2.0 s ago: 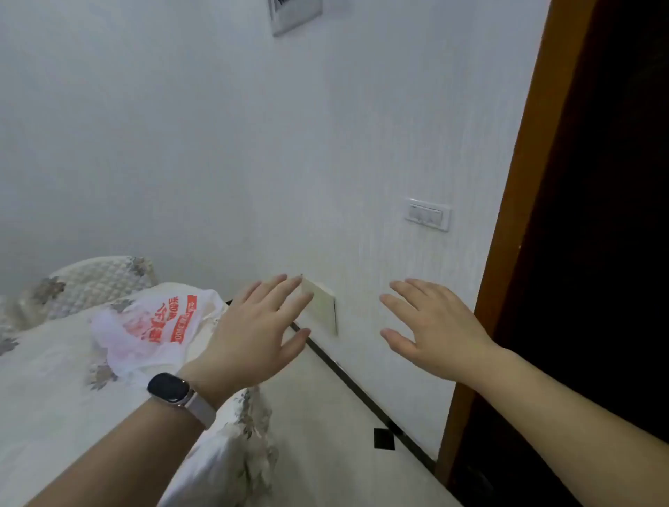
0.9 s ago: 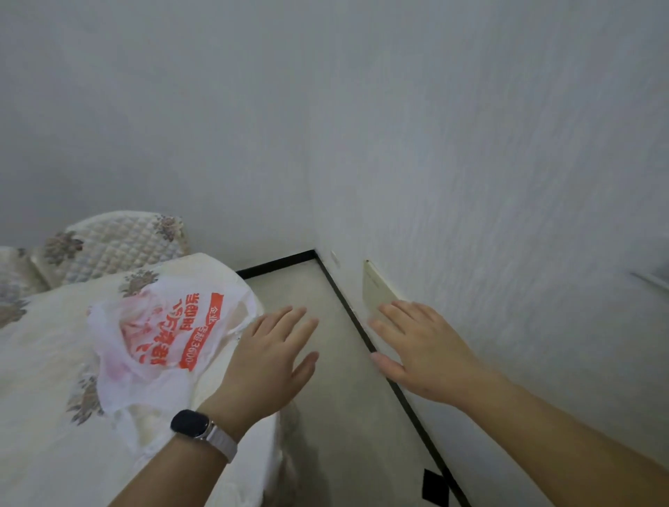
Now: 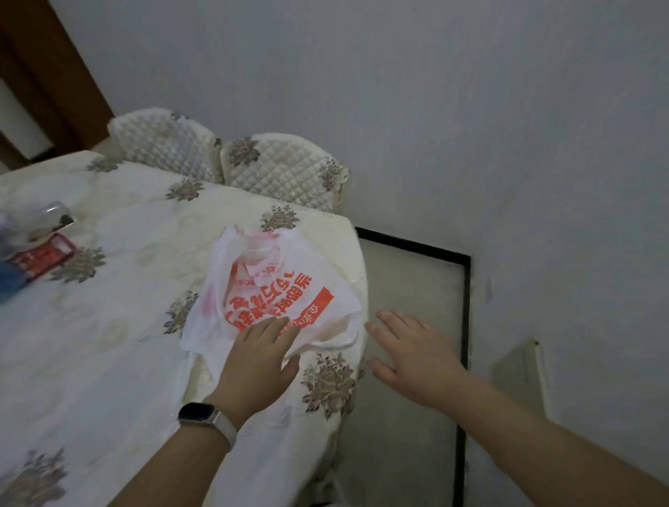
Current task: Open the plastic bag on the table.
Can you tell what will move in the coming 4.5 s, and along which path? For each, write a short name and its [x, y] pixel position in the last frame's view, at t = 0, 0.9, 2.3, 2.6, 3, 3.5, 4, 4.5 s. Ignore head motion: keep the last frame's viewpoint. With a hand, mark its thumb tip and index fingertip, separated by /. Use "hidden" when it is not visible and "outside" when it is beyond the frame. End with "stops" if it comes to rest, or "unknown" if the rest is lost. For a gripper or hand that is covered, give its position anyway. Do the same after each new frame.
white plastic bag with red print: [270, 293] [274, 296] [338, 293] [314, 284] [303, 271] [314, 291] [289, 291] [279, 296]
left hand: [294, 357]/[295, 334] [282, 362]/[277, 359] [317, 264]/[311, 287] [278, 264]/[290, 274] [291, 245]/[252, 231] [283, 241]/[280, 251] [235, 243]/[237, 247] [233, 273]/[234, 282]
right hand: [372, 357]/[374, 329] [345, 318]/[333, 308] [330, 205]/[316, 188] [331, 193]/[317, 189] [306, 197]/[294, 194] [309, 209]/[295, 198] [312, 252]/[310, 248] [289, 196]/[289, 198]

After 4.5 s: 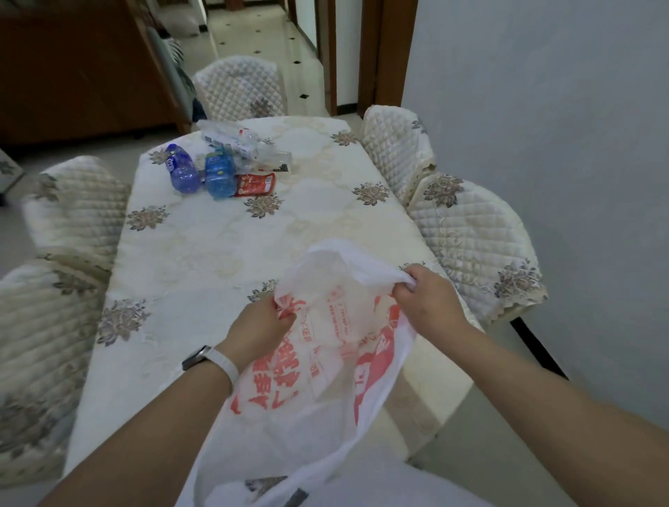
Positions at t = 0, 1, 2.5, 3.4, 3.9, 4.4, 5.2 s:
white plastic bag with red print: [319, 361] [332, 369] [324, 361] [324, 376] [326, 383] [328, 349] [336, 351]
left hand: [291, 310]/[286, 318] [330, 339]/[288, 302] [304, 333]/[282, 287] [283, 277]/[284, 282] [270, 337]/[254, 342] [233, 320]/[223, 339] [256, 339]/[244, 328]
right hand: [401, 284]/[400, 286] [372, 336]/[374, 319] [385, 327]/[390, 303] [407, 408]/[401, 405] [393, 358]/[426, 337] [419, 330]/[422, 326] [411, 327]/[413, 299]

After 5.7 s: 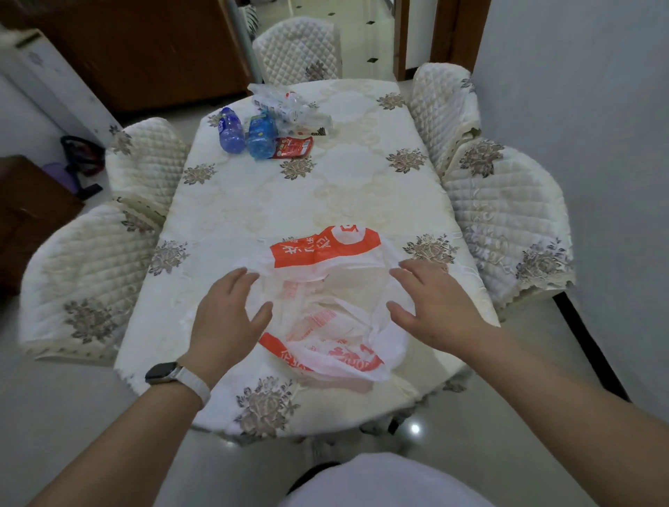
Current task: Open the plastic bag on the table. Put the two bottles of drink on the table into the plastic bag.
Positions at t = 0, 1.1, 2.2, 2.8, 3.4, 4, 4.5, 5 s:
left hand: [266, 306]/[253, 278] outside outside outside outside outside outside [52, 80]/[63, 75]
right hand: [392, 304]/[398, 277] [19, 403]/[44, 363] outside outside outside outside outside/[16, 100] [65, 86]/[82, 85]

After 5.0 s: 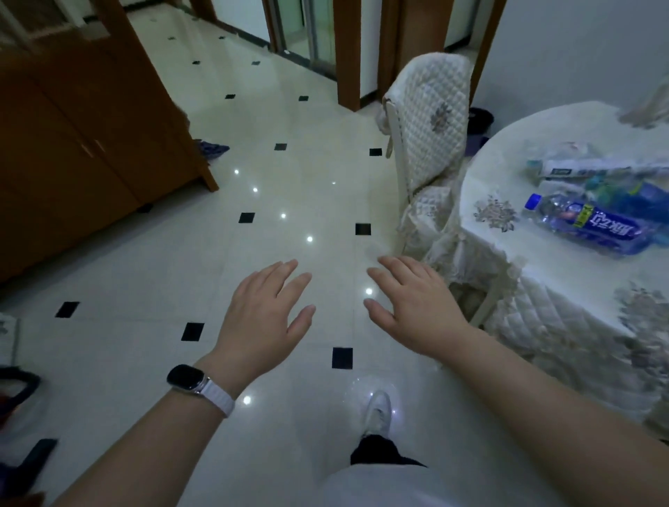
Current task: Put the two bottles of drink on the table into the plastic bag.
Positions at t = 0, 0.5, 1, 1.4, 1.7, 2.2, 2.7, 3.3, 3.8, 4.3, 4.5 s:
light blue drink bottle with teal cap: [636, 201] [636, 201] [636, 201] [636, 201] [636, 201] [636, 201] [636, 201] [667, 211] [667, 215] outside outside
dark blue Mizone drink bottle: [592, 223] [592, 223] [592, 223] [592, 223] [592, 223] [592, 223] [592, 223] [589, 220] [590, 220] [609, 202] [602, 210]
left hand: [307, 306]/[301, 278] [365, 172]/[362, 155] [397, 113]/[404, 100] [426, 106]/[440, 100] [469, 113]/[486, 109] [551, 128]/[568, 126] [617, 157]/[636, 159] [646, 202]/outside [644, 207]/outside outside [644, 171]/outside
right hand: [371, 301]/[377, 276] [414, 181]/[421, 167] [434, 127]/[449, 125] [455, 128]/[476, 129] [497, 141]/[517, 146] [574, 159]/[593, 170] [594, 200]/[608, 218] [606, 205]/[613, 226] [609, 204]/[616, 226] [627, 183]/[644, 207] [620, 193]/[645, 213]

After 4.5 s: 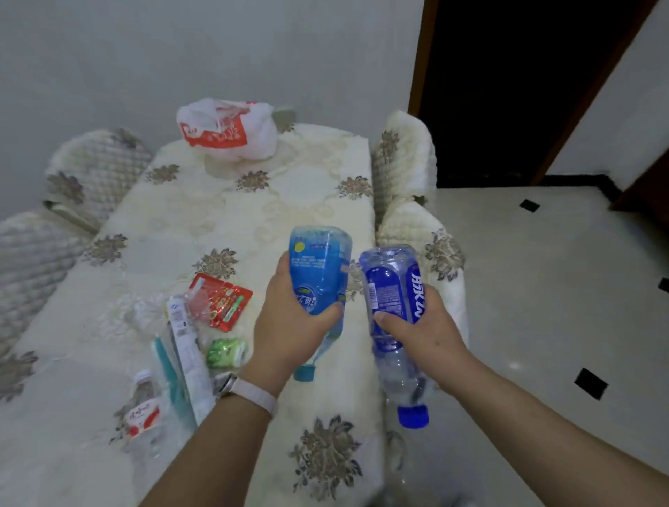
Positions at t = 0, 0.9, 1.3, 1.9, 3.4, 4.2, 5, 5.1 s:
light blue drink bottle with teal cap: [317, 284] outside [656, 210] [634, 133] [464, 41] [397, 28] [292, 47] [280, 48]
dark blue Mizone drink bottle: [396, 324] outside outside outside [500, 47] [419, 28] [317, 34] [307, 36]
left hand: [340, 307]/[306, 254] outside outside/[662, 175] [659, 140]/[628, 104] [480, 38]/[455, 24] [410, 23]/[385, 15] [303, 41]/[278, 35] [291, 43]/[267, 38]
right hand: [378, 316]/[399, 289] outside outside outside [495, 37]/[498, 30] [415, 22]/[413, 19] [313, 31]/[307, 27] [303, 33]/[296, 29]

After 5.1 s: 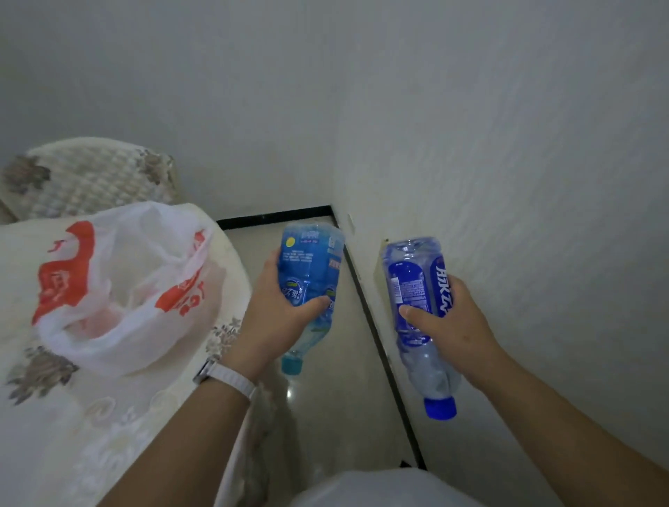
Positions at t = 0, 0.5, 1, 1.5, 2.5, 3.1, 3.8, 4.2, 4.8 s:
white plastic bag with red print: [125, 287] [125, 287] [125, 287] [125, 287] [125, 287] [165, 291] [124, 331] [116, 325] [123, 305]
light blue drink bottle with teal cap: [309, 282] [247, 225] [136, 194] [111, 223] [143, 290] [144, 299] stops
dark blue Mizone drink bottle: [420, 318] [330, 229] [258, 187] [166, 176] [100, 227] [83, 274] [91, 312] [96, 308] [101, 294]
left hand: [328, 302]/[290, 249] [262, 235]/[230, 202] [162, 206]/[96, 180] [149, 237]/[75, 207] [130, 309]/[101, 299] [5, 340]/outside [19, 344]/[16, 340] outside/[8, 343] [16, 334]/[28, 330]
right hand: [399, 309]/[425, 279] [315, 222]/[324, 205] [246, 185]/[245, 166] [155, 180]/[150, 157] [105, 237]/[71, 212] [117, 271]/[43, 271] [116, 305]/[51, 322] [104, 309]/[61, 316] [135, 243]/[139, 237]

